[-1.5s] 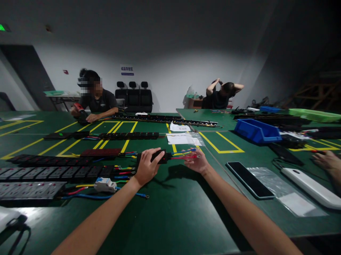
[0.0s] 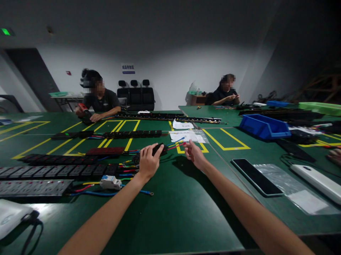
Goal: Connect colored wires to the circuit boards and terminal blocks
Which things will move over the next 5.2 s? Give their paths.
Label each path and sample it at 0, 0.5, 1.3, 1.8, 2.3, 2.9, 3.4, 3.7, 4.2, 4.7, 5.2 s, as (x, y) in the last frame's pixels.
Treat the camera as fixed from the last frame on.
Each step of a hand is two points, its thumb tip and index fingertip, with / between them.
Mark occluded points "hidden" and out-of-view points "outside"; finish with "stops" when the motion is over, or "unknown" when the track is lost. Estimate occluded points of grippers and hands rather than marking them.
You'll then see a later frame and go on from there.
left hand: (157, 155)/(164, 146) (158, 158)/(166, 149) (160, 156)/(166, 147) (158, 157)/(165, 147) (157, 156)/(163, 146) (158, 157)/(164, 146) (159, 158)/(166, 148) (160, 158)/(166, 149) (160, 159)/(167, 149) (162, 160)/(167, 150) (164, 161)/(165, 149)
right hand: (188, 139)/(185, 146) (180, 149)/(185, 153) (184, 144)/(186, 148) (182, 145)/(185, 151) (187, 141)/(184, 147) (186, 144)/(184, 146) (183, 146)/(186, 149) (189, 143)/(188, 149) (185, 145)/(187, 150) (185, 146)/(189, 152) (186, 146)/(189, 153)

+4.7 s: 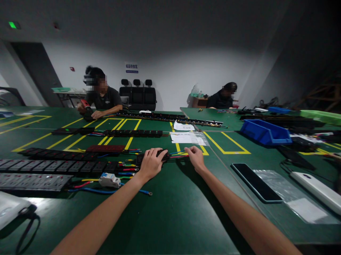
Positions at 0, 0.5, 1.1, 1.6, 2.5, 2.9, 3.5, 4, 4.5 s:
right hand: (186, 147)/(190, 153) (186, 148)/(189, 154) (186, 149)/(189, 155) (185, 150)/(187, 154) (178, 152)/(180, 155) (176, 157)/(173, 152) (174, 155)/(172, 153) (178, 154)/(174, 151) (182, 148)/(182, 153)

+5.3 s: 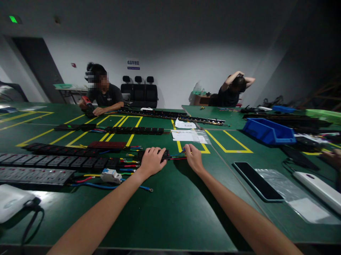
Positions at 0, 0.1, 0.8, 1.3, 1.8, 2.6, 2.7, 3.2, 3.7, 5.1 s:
right hand: (186, 145)/(183, 150) (186, 145)/(183, 150) (186, 145)/(183, 151) (187, 145)/(183, 151) (186, 149)/(187, 150) (192, 142)/(186, 143) (192, 143)/(186, 142) (189, 147)/(187, 141) (190, 146)/(187, 142) (195, 142)/(191, 143)

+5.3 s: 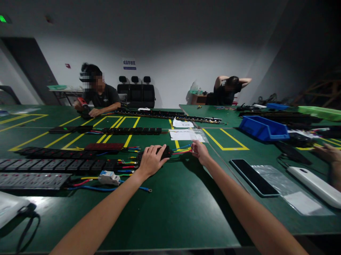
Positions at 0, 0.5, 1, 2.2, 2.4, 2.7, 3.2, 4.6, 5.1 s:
left hand: (168, 158)/(166, 145) (167, 156)/(163, 143) (168, 159)/(165, 144) (168, 159)/(165, 146) (168, 159)/(165, 146) (168, 158)/(164, 146) (168, 157)/(164, 145) (163, 154)/(163, 148) (161, 153)/(160, 148)
right hand: (192, 140)/(192, 145) (190, 143)/(189, 145) (188, 147)/(185, 144) (188, 149)/(185, 145) (187, 148)/(185, 145) (188, 146)/(185, 145) (190, 142)/(186, 147) (186, 148)/(187, 147) (180, 151)/(178, 152)

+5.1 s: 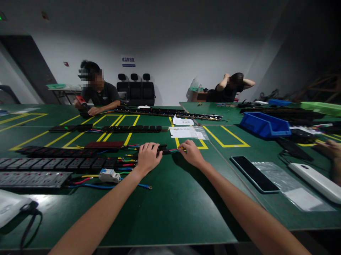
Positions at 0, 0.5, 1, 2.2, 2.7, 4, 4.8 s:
left hand: (161, 151)/(160, 146) (159, 151)/(161, 145) (158, 151)/(161, 145) (159, 152)/(161, 147) (166, 156)/(165, 148) stops
right hand: (180, 148)/(179, 150) (179, 151)/(179, 150) (178, 152)/(180, 153) (180, 147)/(185, 149) (178, 150)/(184, 150) (180, 145)/(181, 146) (176, 151)/(173, 145)

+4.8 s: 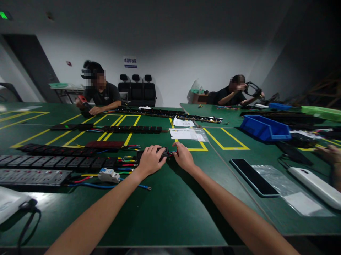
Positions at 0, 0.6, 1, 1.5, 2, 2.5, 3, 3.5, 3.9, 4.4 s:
right hand: (176, 152)/(173, 147) (178, 148)/(181, 149) (178, 150)/(183, 152) (183, 147)/(186, 152) (183, 147)/(188, 153) (186, 140)/(183, 147) (187, 139)/(186, 145) (199, 139)/(195, 145) (195, 141)/(192, 148) (193, 143)/(190, 149)

